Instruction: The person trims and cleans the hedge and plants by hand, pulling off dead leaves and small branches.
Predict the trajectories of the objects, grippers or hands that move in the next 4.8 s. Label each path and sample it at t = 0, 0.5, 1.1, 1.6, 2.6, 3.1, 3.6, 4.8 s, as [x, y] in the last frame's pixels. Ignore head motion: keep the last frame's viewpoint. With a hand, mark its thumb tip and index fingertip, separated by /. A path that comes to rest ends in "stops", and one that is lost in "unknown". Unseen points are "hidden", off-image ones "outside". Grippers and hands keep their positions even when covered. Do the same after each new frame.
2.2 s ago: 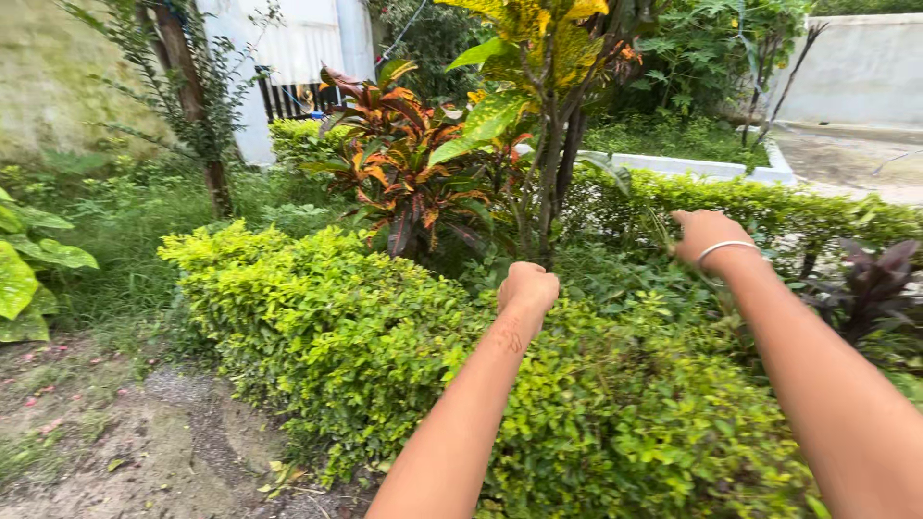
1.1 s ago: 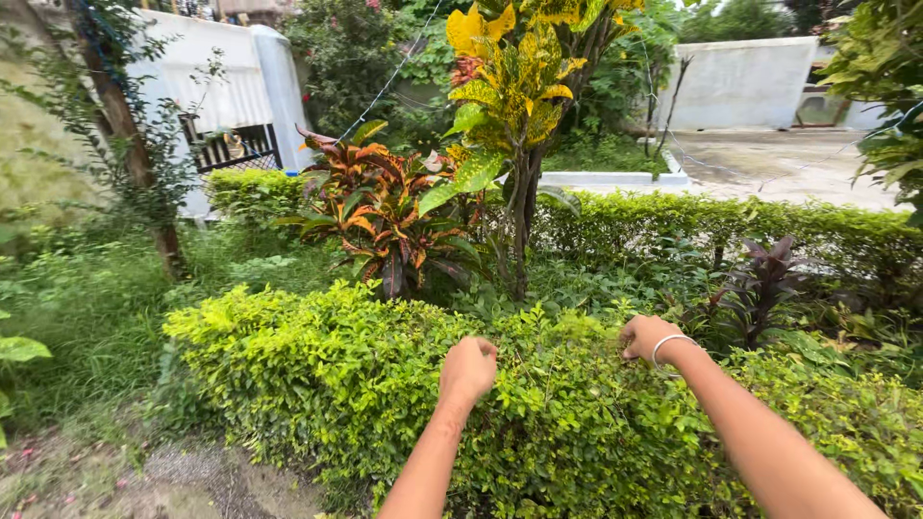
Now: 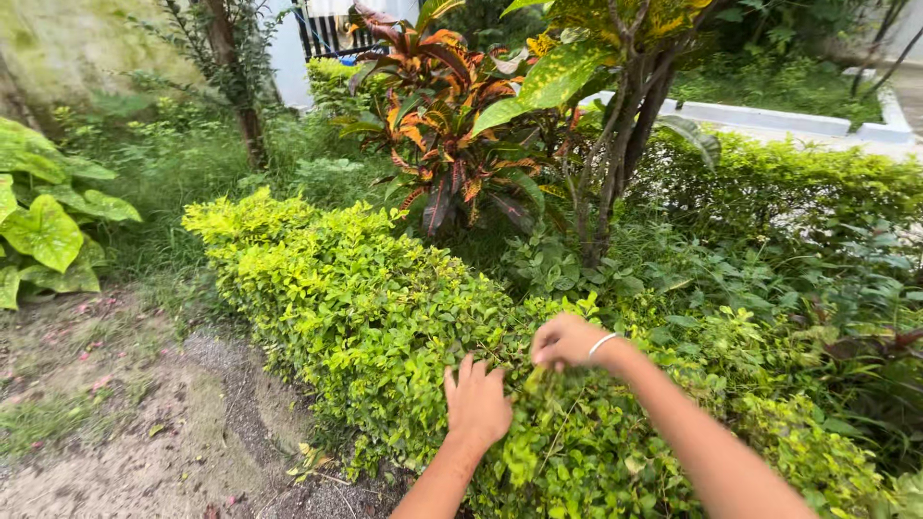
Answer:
left hand: [507, 401]/[497, 371] [520, 414]/[502, 392] [499, 424]/[487, 420] [505, 432]/[492, 424] [470, 431]/[468, 402] [374, 406]/[369, 397] [425, 447]/[433, 445] [627, 505]/[629, 439]
right hand: [534, 360]/[535, 363] [622, 282]/[622, 272] [515, 355]/[521, 348] [591, 286]/[598, 286] [475, 356]/[481, 350] [393, 424]/[396, 415] [424, 494]/[441, 488] [713, 477]/[718, 473]

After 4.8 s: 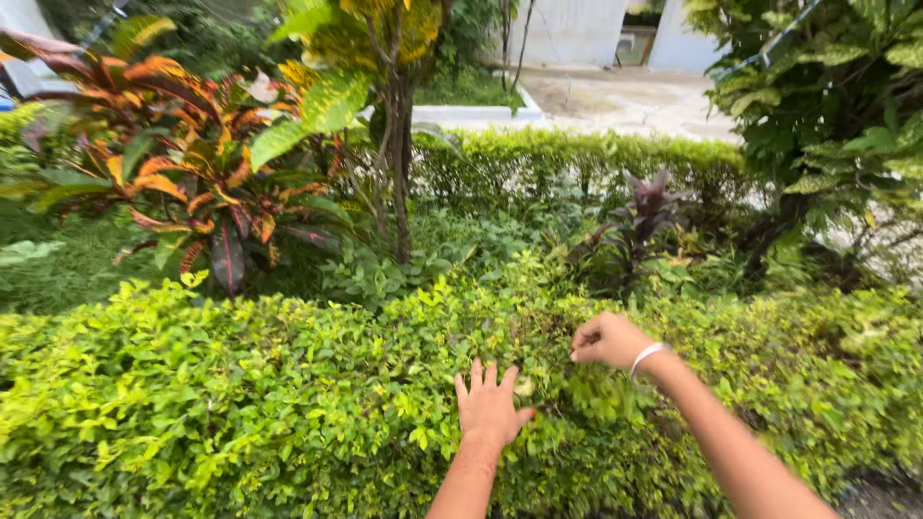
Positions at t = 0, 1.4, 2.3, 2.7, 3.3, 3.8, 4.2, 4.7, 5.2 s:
pale yellow leaf: [525, 386] [645, 183] hidden hidden hidden hidden hidden hidden hidden
left hand: [534, 414]/[512, 366] [520, 438]/[482, 371] [524, 441]/[481, 375] [523, 440]/[483, 375] [513, 435]/[478, 376] [518, 433]/[481, 375] [520, 438]/[482, 379] [515, 438]/[479, 379] [521, 444]/[481, 383]
right hand: [575, 356]/[576, 352] [563, 283]/[566, 272] [583, 307]/[591, 312] [577, 275]/[584, 241] [521, 354]/[521, 353] [535, 279]/[528, 263] [571, 339]/[567, 315] [586, 279]/[583, 284] [592, 341]/[588, 322]

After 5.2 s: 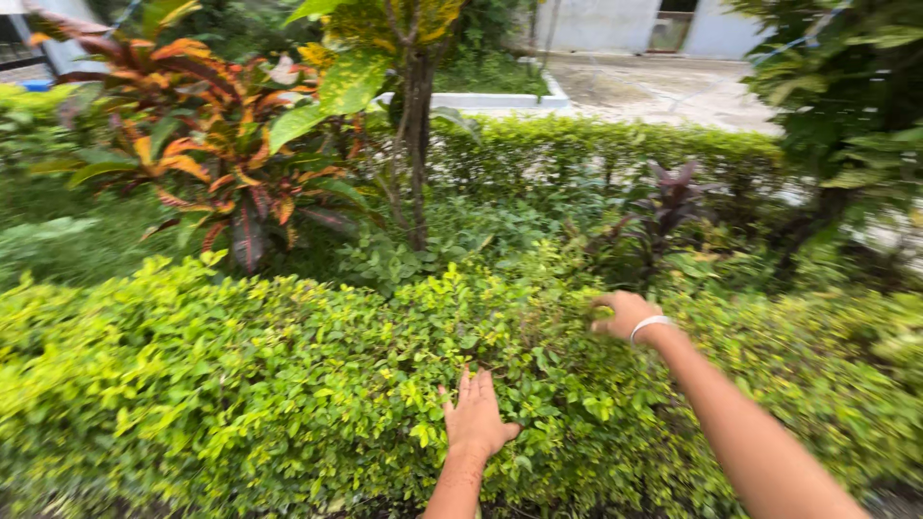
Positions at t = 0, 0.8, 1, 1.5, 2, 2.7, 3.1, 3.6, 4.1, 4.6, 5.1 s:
left hand: [519, 431]/[481, 371] [517, 430]/[486, 371] [512, 426]/[483, 370] [516, 428]/[486, 371] [514, 428]/[485, 371] [507, 431]/[477, 373] [507, 430]/[477, 373] [510, 417]/[484, 368] [698, 326]/[680, 296] [714, 307]/[702, 322] [676, 431]/[659, 371]
right hand: [593, 330]/[590, 310] [642, 200]/[671, 168] [624, 213]/[632, 198] [619, 385]/[622, 385] [646, 338]/[646, 337] [574, 383]/[555, 375] [566, 390]/[561, 390] [659, 213]/[654, 207] [701, 278]/[656, 304] [723, 357]/[719, 337] [753, 414]/[774, 378]

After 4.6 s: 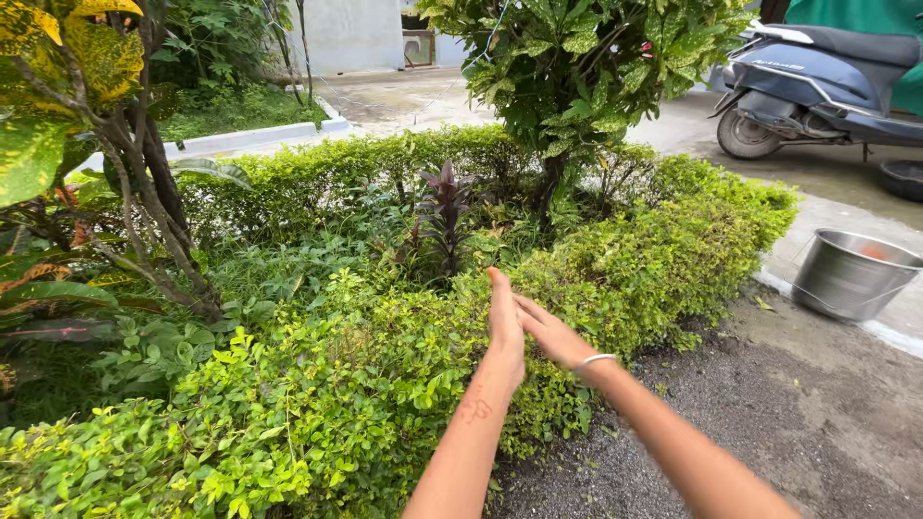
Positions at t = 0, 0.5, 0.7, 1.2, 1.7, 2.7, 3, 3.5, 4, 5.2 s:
left hand: [491, 275]/[495, 289] [507, 387]/[481, 343] [487, 415]/[468, 368] [450, 419]/[459, 374] [445, 422]/[454, 381] [438, 409]/[441, 376] [447, 416]/[441, 379] [415, 309]/[416, 306] [426, 300]/[431, 302] [480, 257]/[480, 257]
right hand: [514, 313]/[511, 297] [557, 347]/[564, 312] [555, 375]/[556, 334] [575, 408]/[571, 363] [610, 402]/[607, 366] [476, 325]/[481, 292] [476, 320]/[476, 296] [475, 314]/[475, 294] [465, 312]/[465, 294] [479, 320]/[480, 305]

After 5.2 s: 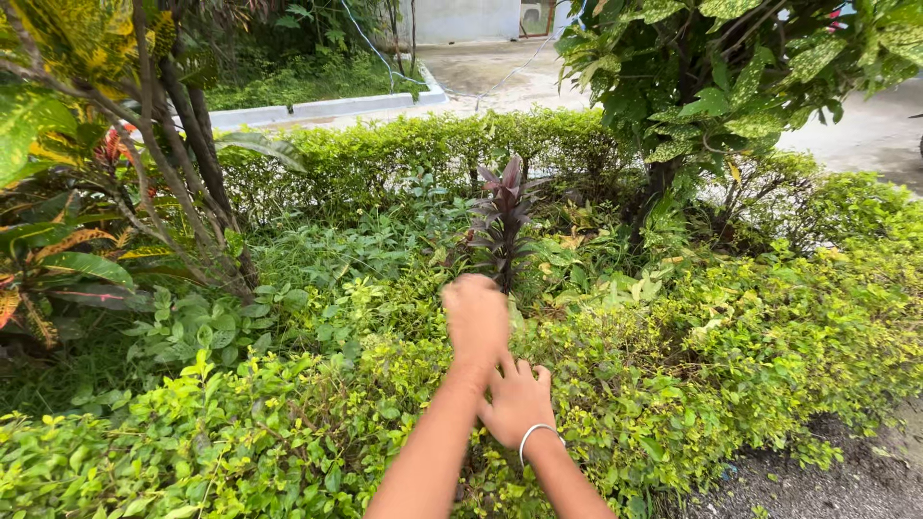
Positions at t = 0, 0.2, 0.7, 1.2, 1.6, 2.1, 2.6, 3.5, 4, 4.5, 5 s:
left hand: [495, 307]/[496, 305] [423, 301]/[403, 270] [266, 373]/[254, 387] [144, 460]/[132, 440] [152, 452]/[153, 431] [153, 438]/[150, 416] [116, 396]/[102, 373] [139, 453]/[147, 444] [178, 462]/[180, 457] [337, 496]/[319, 430] outside/[296, 441]
right hand: [473, 397]/[483, 371] [461, 391]/[473, 359] [469, 371]/[486, 336] [393, 311]/[403, 292] [217, 508]/[206, 505] [282, 306]/[275, 301] [228, 370]/[245, 355] [214, 444]/[231, 436] [365, 298]/[365, 286] [399, 360]/[396, 336] [396, 412]/[378, 365]

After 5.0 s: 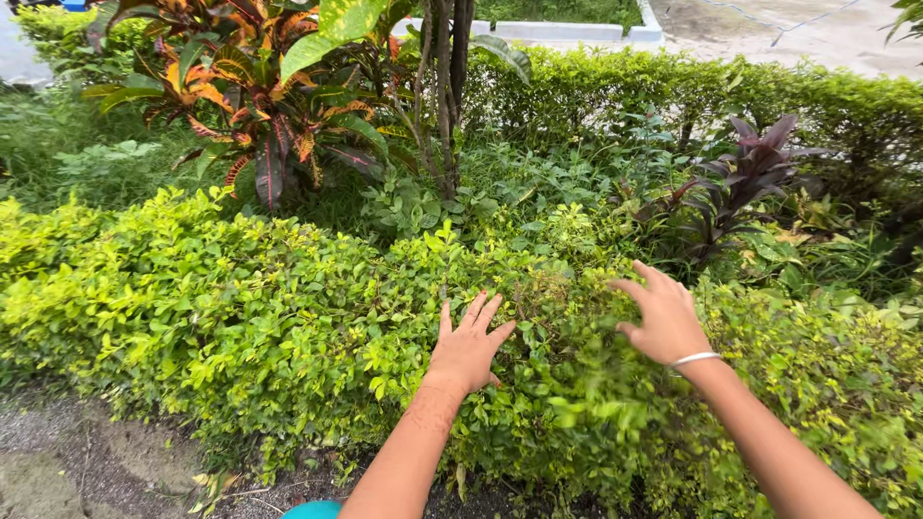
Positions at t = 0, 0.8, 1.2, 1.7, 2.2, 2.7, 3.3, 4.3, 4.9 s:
left hand: [495, 388]/[512, 323] [495, 378]/[508, 322] [519, 368]/[521, 330] [496, 335]/[493, 301] [486, 331]/[481, 300] [478, 330]/[471, 303] [541, 358]/[535, 327] [352, 366]/[330, 331] [328, 374]/[323, 347]
right hand: [612, 331]/[606, 285] [573, 386]/[567, 372] [594, 303]/[587, 298] [651, 241]/[639, 229] [591, 297]/[589, 302] [689, 215]/[680, 209] [696, 304]/[689, 306] [416, 351]/[423, 303] [404, 322]/[410, 300]

